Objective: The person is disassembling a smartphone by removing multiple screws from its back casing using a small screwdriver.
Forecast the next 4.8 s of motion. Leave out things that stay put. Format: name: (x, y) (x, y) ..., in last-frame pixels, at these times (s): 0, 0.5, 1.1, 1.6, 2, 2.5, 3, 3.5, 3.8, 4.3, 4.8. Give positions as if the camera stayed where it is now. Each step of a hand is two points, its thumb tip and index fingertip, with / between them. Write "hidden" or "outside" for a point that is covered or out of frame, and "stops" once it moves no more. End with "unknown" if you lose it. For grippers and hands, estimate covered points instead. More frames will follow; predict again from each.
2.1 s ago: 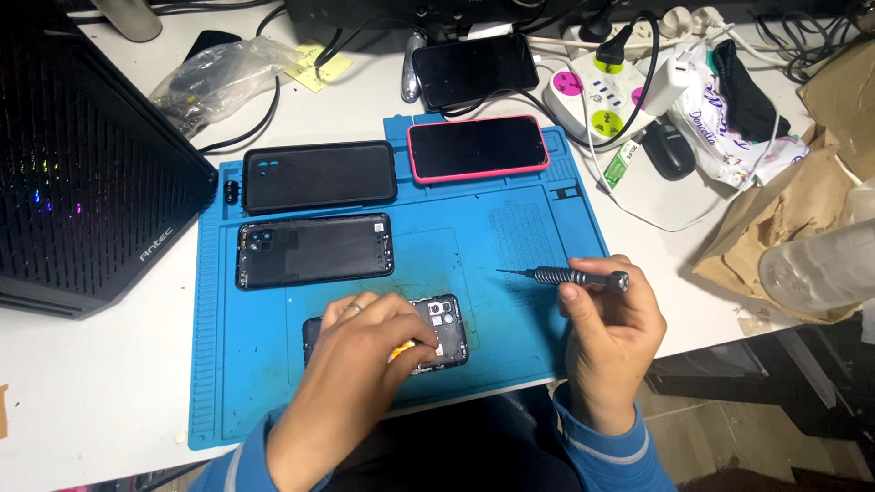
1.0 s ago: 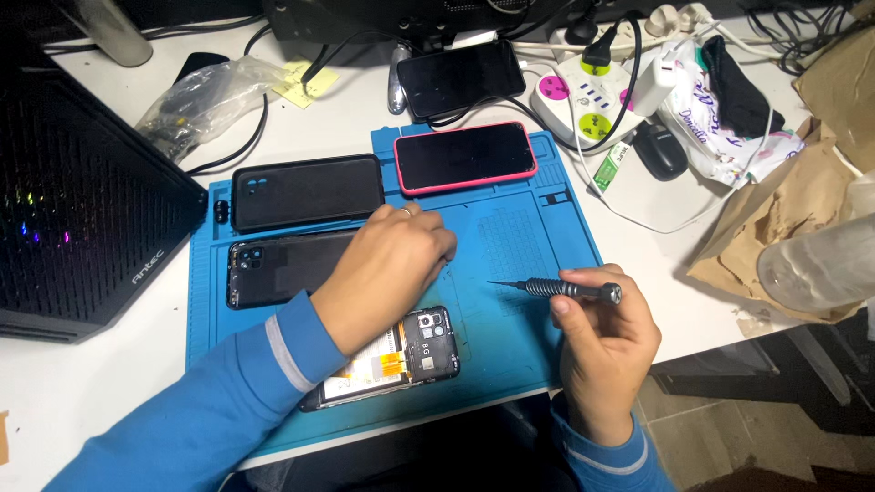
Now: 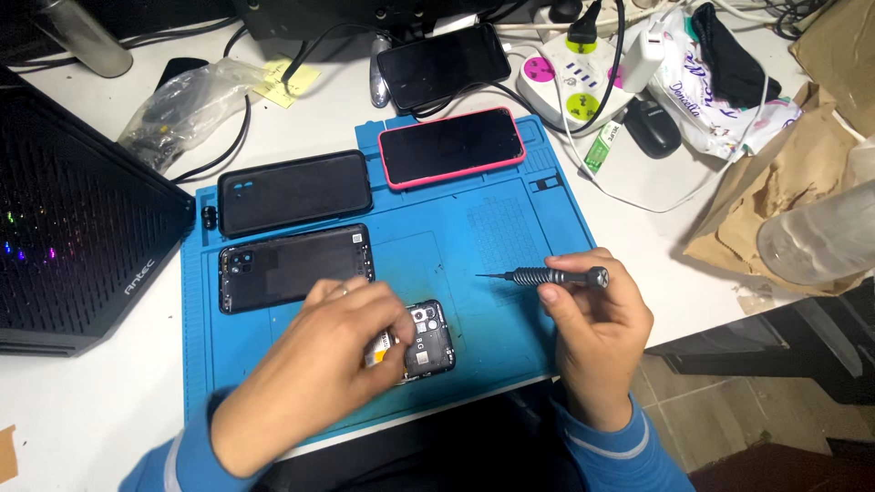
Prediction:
left hand: (401, 354)/(404, 351) (443, 361)/(446, 366) (452, 357)/(446, 373) (447, 360)/(444, 364) (424, 299)/(419, 305) (438, 257)/(421, 272) (416, 270)/(418, 270) (442, 343)/(429, 357) (444, 347)/(436, 355) (448, 342)/(429, 355) (441, 349)/(425, 363)

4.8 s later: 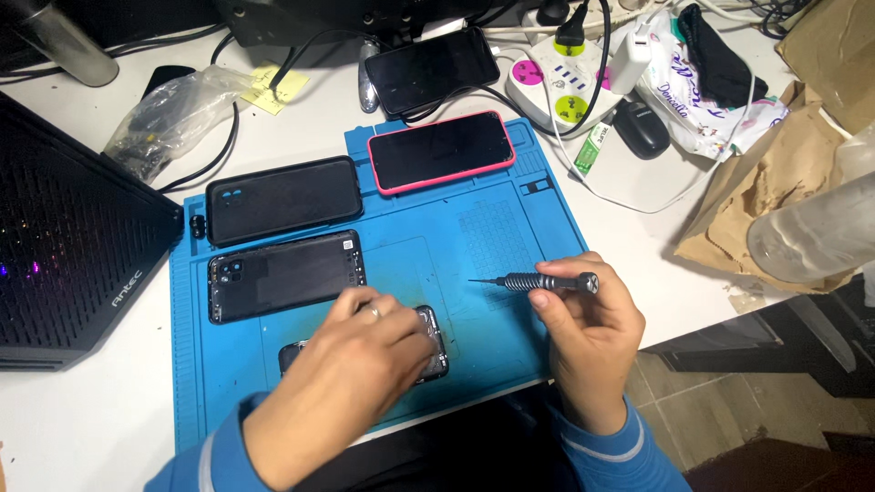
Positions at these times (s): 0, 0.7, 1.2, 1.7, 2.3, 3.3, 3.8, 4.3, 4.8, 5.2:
left hand: (433, 354)/(417, 369) (434, 349)/(439, 365) (407, 332)/(392, 344) (420, 348)/(403, 363) (434, 339)/(418, 368) (421, 353)/(419, 361) (438, 368)/(433, 361) (380, 300)/(377, 297) (410, 222)/(399, 230) (410, 264)/(401, 281)

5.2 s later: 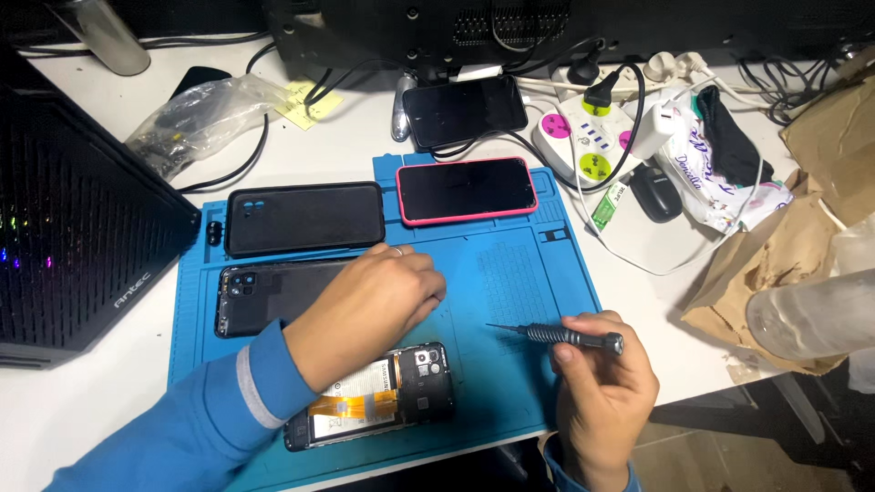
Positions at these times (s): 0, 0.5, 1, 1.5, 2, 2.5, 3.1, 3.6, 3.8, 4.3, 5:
small precision screwdriver: (558, 335) (560, 332) (561, 330) (556, 330) (557, 332) (556, 332) (547, 329) (497, 312) stops
left hand: (431, 298)/(420, 314) (438, 307)/(428, 317) (443, 310)/(436, 319) (438, 352)/(425, 368) (449, 345)/(425, 372) (443, 348)/(419, 373) (449, 396)/(441, 363) (376, 449)/(389, 349) (374, 446)/(375, 355) (349, 460)/(332, 362) (340, 451)/(325, 372)
right hand: (560, 343)/(572, 326) (559, 339)/(570, 325) (557, 338)/(570, 326) (556, 337)/(567, 322) (557, 340)/(569, 325) (557, 340)/(569, 326) (545, 335)/(557, 320) (493, 338)/(504, 330) (462, 371)/(465, 369) (439, 379)/(445, 380) (429, 373)/(433, 374)

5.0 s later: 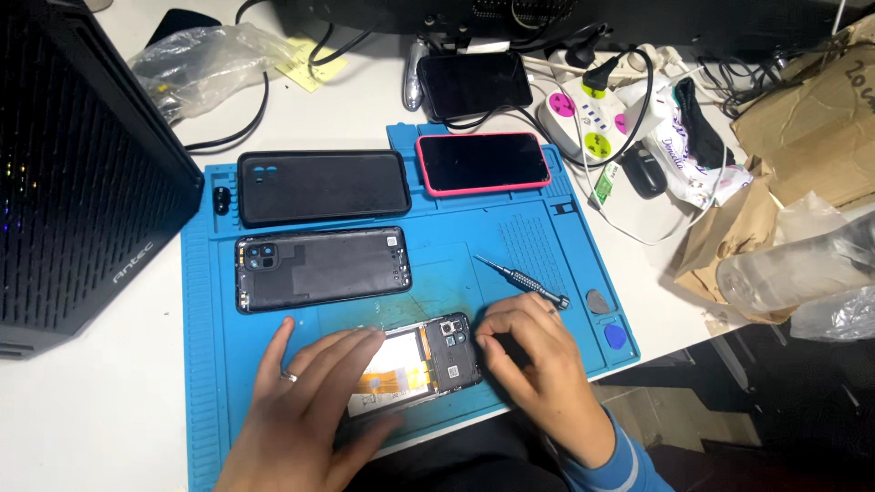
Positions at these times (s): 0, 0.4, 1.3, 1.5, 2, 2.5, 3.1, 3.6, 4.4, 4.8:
left hand: (395, 418)/(381, 339) (397, 419)/(383, 343) (393, 412)/(380, 344) (390, 410)/(379, 344) (389, 409)/(378, 350) (388, 407)/(379, 353) (385, 408)/(376, 356) stops

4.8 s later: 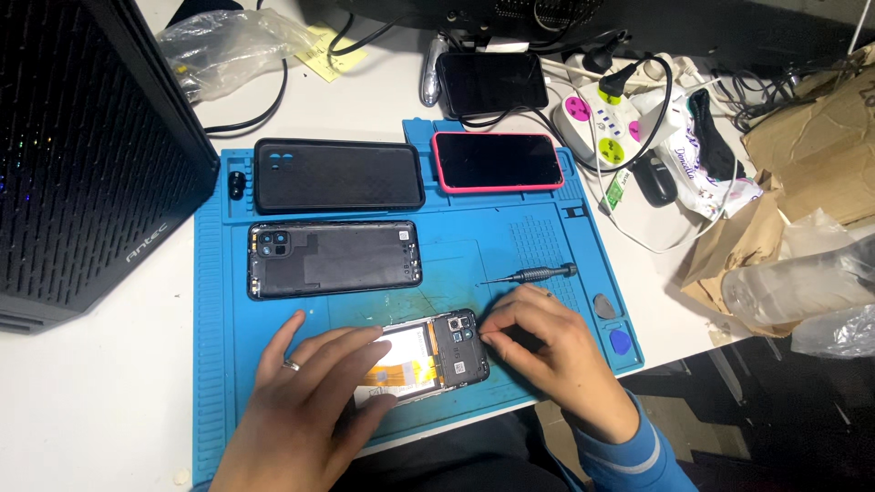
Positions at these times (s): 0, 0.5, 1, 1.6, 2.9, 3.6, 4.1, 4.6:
left hand: (390, 404)/(385, 353) (388, 402)/(385, 353) (389, 400)/(384, 352) (389, 402)/(385, 352) (388, 402)/(386, 350) (387, 402)/(384, 353) (393, 411)/(394, 334) (395, 403)/(400, 329)
right hand: (486, 334)/(486, 335) (491, 342)/(486, 340) (500, 338)/(498, 334) (491, 338)/(494, 334) (483, 336)/(485, 334) (490, 341)/(487, 329) (546, 288)/(539, 263) (541, 280)/(542, 263)

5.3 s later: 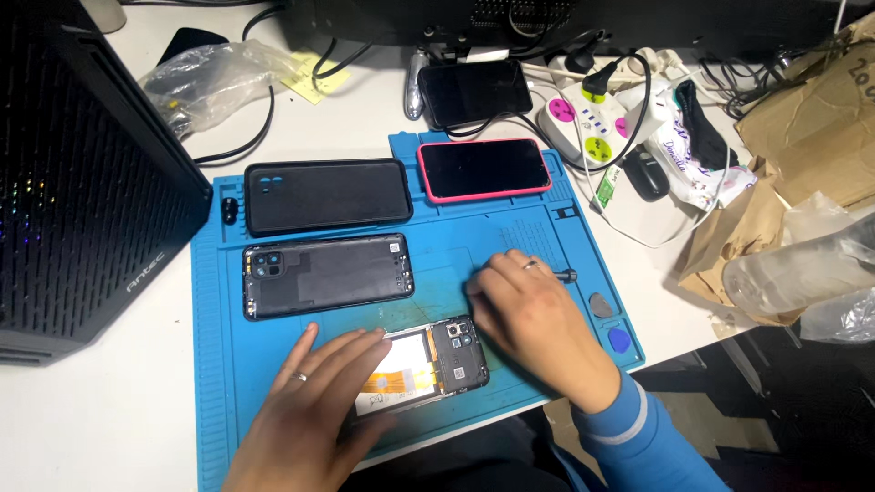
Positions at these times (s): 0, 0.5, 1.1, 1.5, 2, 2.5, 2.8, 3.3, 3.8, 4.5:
small precision screwdriver: (536, 275) (536, 275) (536, 275) (536, 275) (536, 275) (528, 276) (563, 284) (523, 341) (514, 348) (522, 351)
left hand: (392, 415)/(389, 345) (393, 419)/(388, 350) (391, 419)/(386, 351) (391, 422)/(387, 352) (390, 419)/(388, 349) (391, 419)/(389, 348) (389, 434)/(397, 355) (446, 346)/(456, 331) (443, 348)/(450, 338) (435, 349)/(455, 327)
right hand: (472, 295)/(478, 293) (464, 327)/(471, 327) (461, 335)/(460, 336) (473, 337)/(464, 335) (474, 338)/(462, 331) (534, 288)/(533, 270) (554, 288)/(564, 278) (520, 342)/(519, 330) (510, 351)/(510, 340) (523, 357)/(521, 342)

